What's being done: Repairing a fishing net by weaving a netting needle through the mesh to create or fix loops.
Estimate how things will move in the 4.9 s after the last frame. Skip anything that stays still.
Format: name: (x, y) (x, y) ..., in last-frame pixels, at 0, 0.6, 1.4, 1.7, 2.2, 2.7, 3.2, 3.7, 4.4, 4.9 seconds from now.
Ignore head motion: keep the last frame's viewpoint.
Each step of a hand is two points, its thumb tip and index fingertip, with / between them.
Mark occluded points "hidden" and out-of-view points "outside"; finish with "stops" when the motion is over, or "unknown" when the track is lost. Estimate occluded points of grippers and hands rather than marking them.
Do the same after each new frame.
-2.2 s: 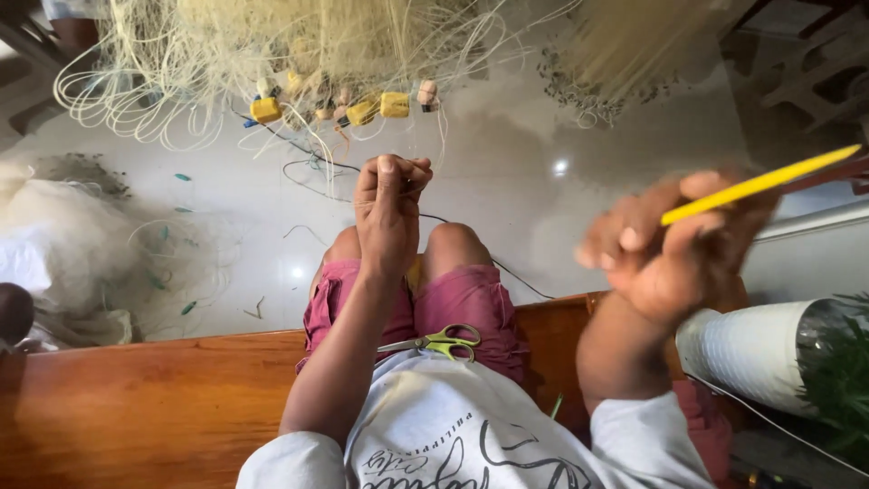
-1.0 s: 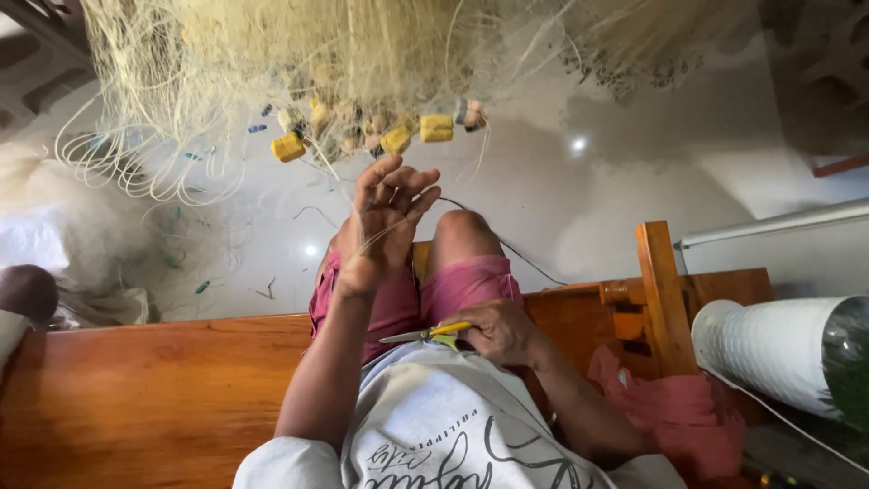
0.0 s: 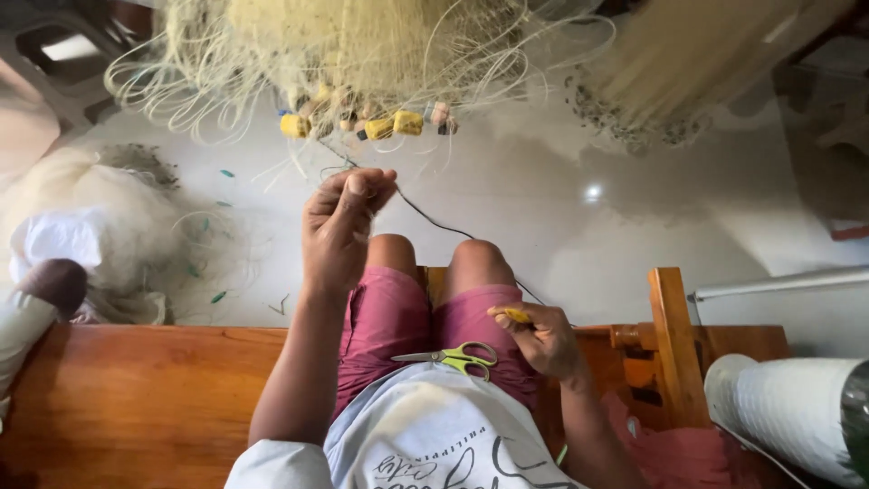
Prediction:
yellow netting needle: (516, 315) (473, 352) (442, 418) (459, 331) (481, 172) (374, 300) (464, 337) (431, 216) (425, 273) (410, 362)
pale fishing net with floats: (346, 61) (343, 58) (330, 82) (335, 81) (354, 73) (362, 62) (363, 69) (351, 74) (326, 85) (335, 88)
left hand: (356, 178)/(377, 173) (362, 197)/(351, 197) (403, 245)/(368, 239) (411, 242)/(365, 229) (428, 239)/(381, 219) (434, 229)/(398, 193) (355, 211)/(364, 193) (387, 234)/(373, 216) (403, 220)/(377, 214) (392, 219)/(373, 216)
right hand: (501, 319)/(490, 316) (454, 352)/(444, 344) (433, 405)/(416, 405) (459, 359)/(444, 322) (434, 190)/(452, 179) (379, 310)/(361, 304) (475, 366)/(451, 357) (441, 213)/(431, 202) (427, 286)/(419, 274) (410, 352)/(390, 343)

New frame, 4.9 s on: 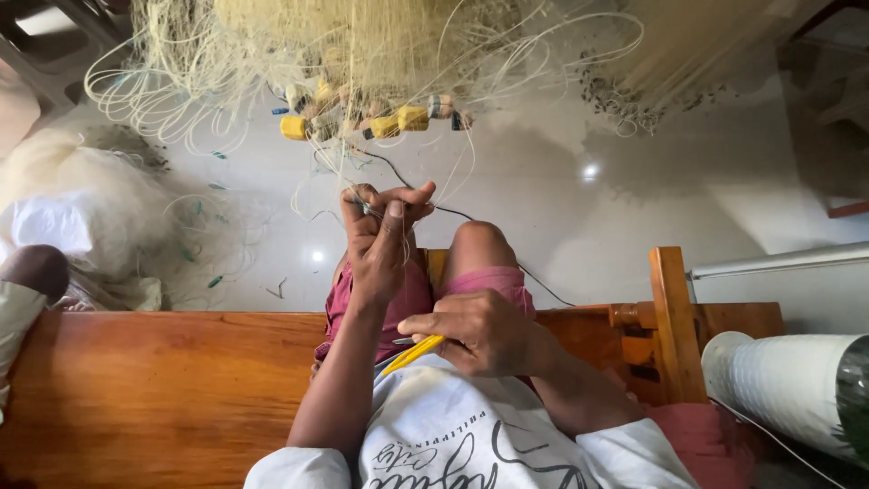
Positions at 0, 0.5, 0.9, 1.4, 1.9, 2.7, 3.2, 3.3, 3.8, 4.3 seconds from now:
yellow netting needle: (418, 350) (419, 347) (417, 355) (421, 380) (490, 179) (466, 180) (567, 242) (559, 275) (523, 291) (590, 248)
pale fishing net with floats: (333, 62) (348, 66) (362, 70) (369, 65) (354, 45) (373, 23) (372, 42) (375, 46) (368, 49) (358, 50)
left hand: (395, 203)/(376, 200) (392, 210)/(376, 208) (393, 222)/(380, 223) (433, 232)/(422, 204) (390, 188)/(404, 193) (434, 142)/(450, 149) (431, 153)/(448, 162) (438, 158)/(454, 167) (432, 125)/(439, 106) (374, 199)/(379, 165)
right hand: (418, 340)/(397, 331) (419, 338)/(399, 330) (421, 350)/(398, 343) (413, 365)/(389, 362) (494, 181)/(487, 155) (473, 177)/(453, 164) (571, 257)/(573, 239) (553, 286)/(553, 270) (521, 293)/(509, 283) (571, 256)/(562, 248)

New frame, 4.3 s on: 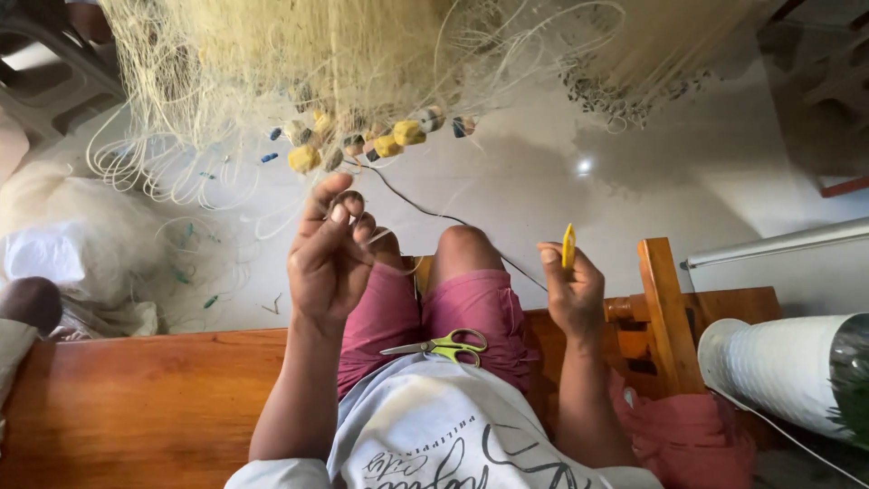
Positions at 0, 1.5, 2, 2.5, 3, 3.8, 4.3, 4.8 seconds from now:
yellow netting needle: (568, 249) (447, 249) (401, 217) (365, 262) (381, 485) (413, 410) (456, 142) (404, 340)
pale fishing net with floats: (312, 71) (305, 57) (303, 69) (298, 82) (303, 69) (306, 53) (318, 78) (294, 92)
left hand: (341, 215)/(344, 182) (332, 221)/(326, 211) (362, 229)/(354, 213) (378, 223)/(383, 219) (346, 212)/(343, 215) (366, 204)/(324, 207) (381, 231)/(345, 237) (382, 256)/(331, 246)
right hand: (549, 257)/(540, 250) (476, 260)/(446, 228) (423, 215)/(420, 204) (376, 245)/(363, 254) (388, 475)/(365, 470) (461, 431)/(406, 398) (433, 156)/(402, 164) (406, 347)/(371, 343)

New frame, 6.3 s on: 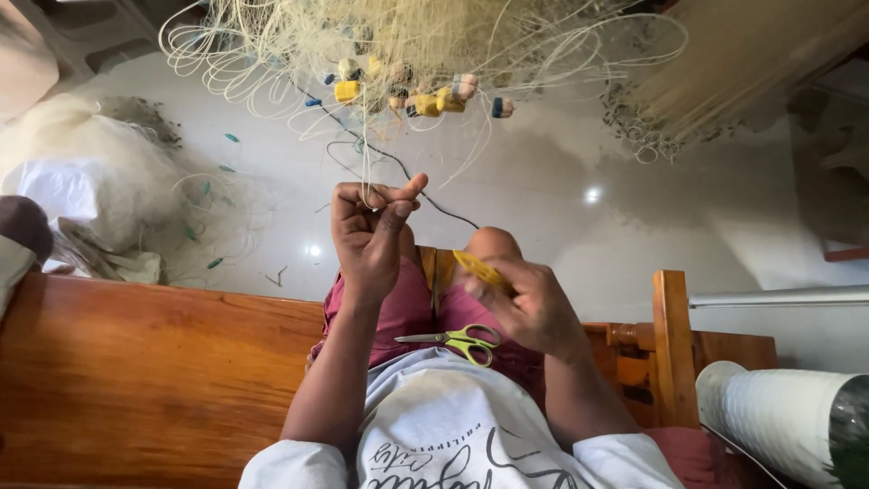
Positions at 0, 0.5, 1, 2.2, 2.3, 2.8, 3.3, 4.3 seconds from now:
yellow netting needle: (481, 270) (565, 307) (549, 349) (448, 209) (432, 216) (592, 246) (583, 324) (716, 221)
pale fishing net with floats: (380, 49) (380, 68) (374, 68) (377, 36) (388, 39) (415, 43) (399, 41) (388, 15)
yellow net float: (348, 91) (348, 91) (348, 91) (348, 91) (348, 91) (348, 91) (348, 91) (247, 182)
left hand: (406, 203)/(378, 208) (405, 216)/(379, 224) (423, 243)/(394, 248) (430, 205)/(426, 213) (440, 197)/(438, 207) (439, 195)/(431, 210) (491, 224)/(504, 188) (276, 195)/(286, 166)
right hand: (467, 288)/(463, 283) (522, 316)/(503, 296) (475, 332)/(481, 352) (446, 232)/(455, 170) (446, 221)/(447, 190) (571, 269)/(585, 233) (542, 317)/(539, 313) (686, 222)/(677, 215)

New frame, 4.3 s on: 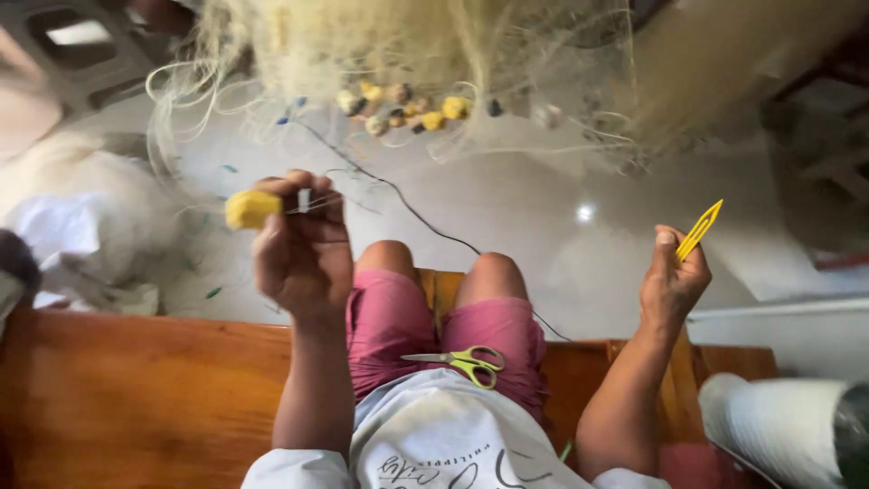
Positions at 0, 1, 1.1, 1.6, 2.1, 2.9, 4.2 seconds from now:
yellow netting needle: (697, 234) (670, 251) (668, 250) (662, 249) (646, 242) (627, 245) (498, 216)
pale fishing net with floats: (380, 54) (441, 66) (443, 69) (417, 68) (393, 63) (403, 75) (381, 64)
yellow net float: (253, 209) (279, 219) (279, 216) (341, 180) (304, 159) (400, 141) (400, 141)
left hand: (277, 220)/(286, 193) (303, 232)/(317, 215) (303, 229)/(317, 213) (401, 219)/(392, 197) (344, 218)/(354, 219) (382, 211)/(355, 184) (423, 239)/(399, 239)
right hand: (668, 235)/(660, 228) (643, 249)/(634, 252) (639, 249)/(630, 252) (628, 254)/(622, 247) (613, 246)/(609, 240) (598, 251)/(592, 245) (488, 253)/(459, 221)

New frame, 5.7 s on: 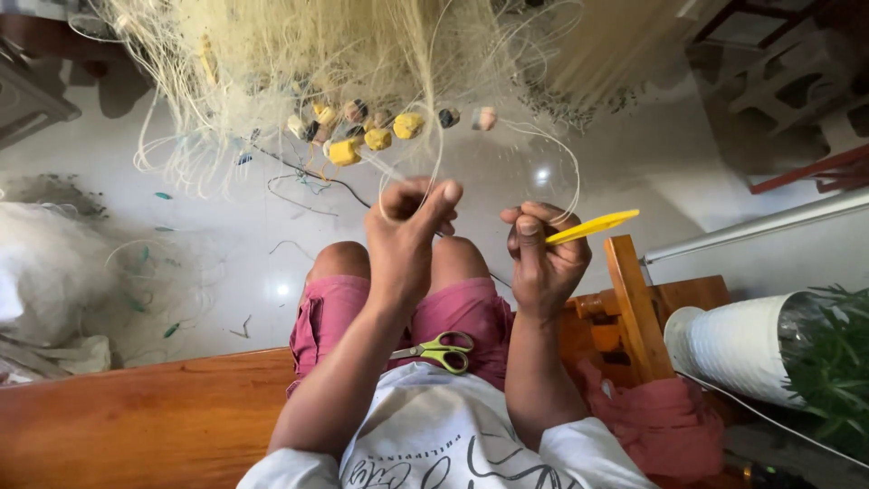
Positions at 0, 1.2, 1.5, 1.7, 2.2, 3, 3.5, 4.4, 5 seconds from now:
yellow netting needle: (587, 228) (509, 162) (535, 193) (551, 204) (567, 197) (536, 191) (529, 202) (495, 205) (457, 207)
pale fishing net with floats: (326, 62) (291, 78) (276, 79) (272, 80) (281, 78) (291, 90) (293, 98) (270, 83) (266, 79)
left hand: (457, 185)/(443, 193) (421, 200)/(391, 207) (425, 206)/(384, 200) (421, 201)/(428, 203) (440, 224)/(431, 170) (400, 239)/(387, 233) (395, 249)/(382, 247) (402, 231)/(389, 210) (352, 250)/(352, 248)
right hand: (523, 217)/(523, 211) (467, 175)/(458, 173) (494, 194)/(491, 186) (514, 206)/(507, 196) (533, 205)/(524, 196) (508, 190)/(503, 185) (500, 203)/(496, 198) (462, 211)/(453, 202) (424, 211)/(411, 206)

